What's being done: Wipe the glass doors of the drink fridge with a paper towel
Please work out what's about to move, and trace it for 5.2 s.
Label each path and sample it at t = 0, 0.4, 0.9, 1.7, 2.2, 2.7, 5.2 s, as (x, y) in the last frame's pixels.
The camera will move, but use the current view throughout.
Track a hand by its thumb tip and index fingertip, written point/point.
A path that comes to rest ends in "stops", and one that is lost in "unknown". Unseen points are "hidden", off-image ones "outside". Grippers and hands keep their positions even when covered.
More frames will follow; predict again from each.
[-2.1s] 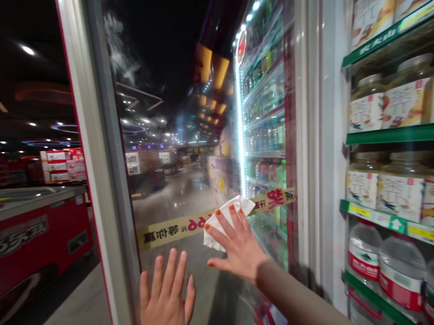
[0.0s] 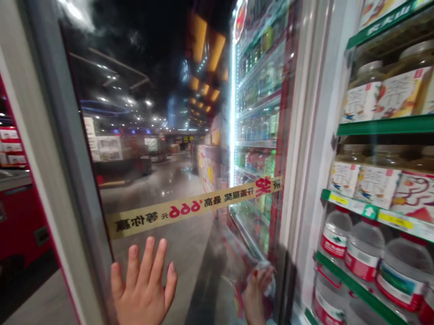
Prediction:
white paper towel: hidden (277, 201) (268, 196) (265, 193) (195, 177) (175, 232) hidden
glass fridge door with yellow strip: (186, 167) (189, 161) (189, 160) (197, 161) (202, 160) (199, 160) (183, 161)
left hand: (172, 259)/(163, 241) (171, 259)/(162, 242) (173, 258)/(162, 242) (172, 257)/(163, 241) (160, 281)/(122, 280) (166, 282)/(127, 282) (171, 265)/(163, 250)

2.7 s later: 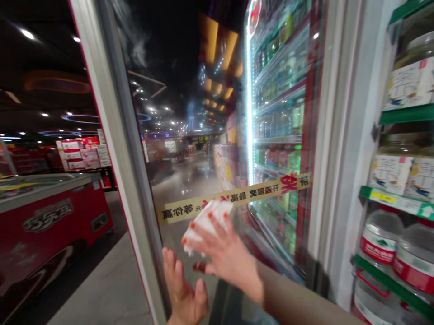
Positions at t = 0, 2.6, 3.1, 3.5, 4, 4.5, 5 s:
white paper towel: (207, 226) hidden hidden hidden (261, 250) (241, 263) (285, 241)
glass fridge door with yellow strip: (224, 161) (209, 161) (210, 163) (208, 162) (205, 165) (206, 163) (210, 162)
left hand: (202, 270)/(175, 264) (203, 255)/(198, 241) (205, 255)/(199, 240) (204, 257)/(198, 243) (203, 259)/(195, 242) (204, 256)/(197, 242) (205, 254)/(199, 240)

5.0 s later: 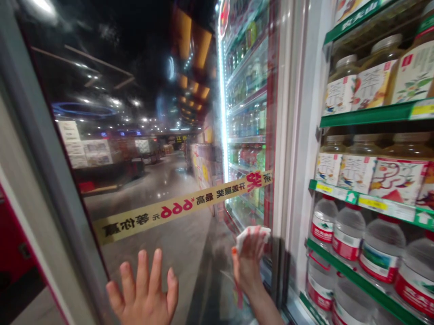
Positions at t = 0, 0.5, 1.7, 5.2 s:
white paper towel: (252, 238) (265, 212) (244, 179) (211, 281)
glass fridge door with yellow strip: (176, 164) (182, 162) (189, 163) (172, 164)
right hand: (231, 253)/(242, 233) (234, 229)/(240, 208) (214, 208)/(222, 183) (188, 312)/(207, 273)

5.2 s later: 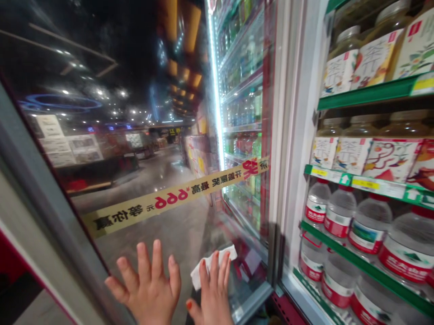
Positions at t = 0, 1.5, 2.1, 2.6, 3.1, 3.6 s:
white paper towel: (213, 265) hidden (216, 200) (184, 192) (136, 163) (155, 101)
glass fridge door with yellow strip: (166, 155) hidden (176, 155) (189, 147) (198, 143) (199, 142)

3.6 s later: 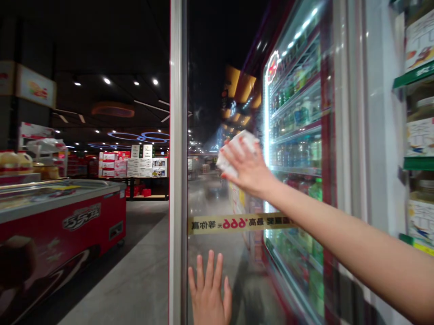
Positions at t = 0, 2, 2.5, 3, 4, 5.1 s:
white paper towel: (237, 153) (294, 182) (318, 154) (294, 156) (220, 203) (228, 167)
glass fridge door with yellow strip: (256, 181) hidden hidden (246, 183) (256, 181) (262, 180)
right hand: (230, 177)/(229, 154) (269, 198)/(275, 172) (286, 163)/(299, 143) (265, 165)/(278, 146) (287, 221)/(283, 203) (288, 230)/(294, 212)

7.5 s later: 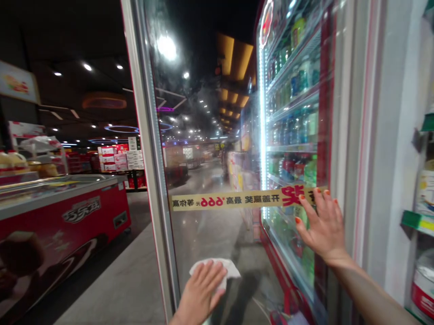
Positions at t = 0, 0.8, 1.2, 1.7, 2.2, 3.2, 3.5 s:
white paper towel: (214, 272) (202, 202) (238, 260) outside (280, 293) (216, 215) (225, 229)
glass fridge door with yellow strip: (243, 161) (238, 162) (237, 162) (237, 163) (234, 159) (240, 161) (244, 158)
left hand: (229, 281)/(233, 263) (209, 206)/(193, 182) (223, 208)/(207, 180) outside/(272, 317) (271, 295)/(293, 284) (223, 229)/(225, 200) (223, 233)/(237, 212)
right hand: (296, 214)/(304, 196) (297, 214)/(305, 196) (297, 213)/(304, 196) (297, 214)/(304, 195) (297, 214)/(305, 196) (253, 208)/(253, 187) (253, 208)/(253, 187)

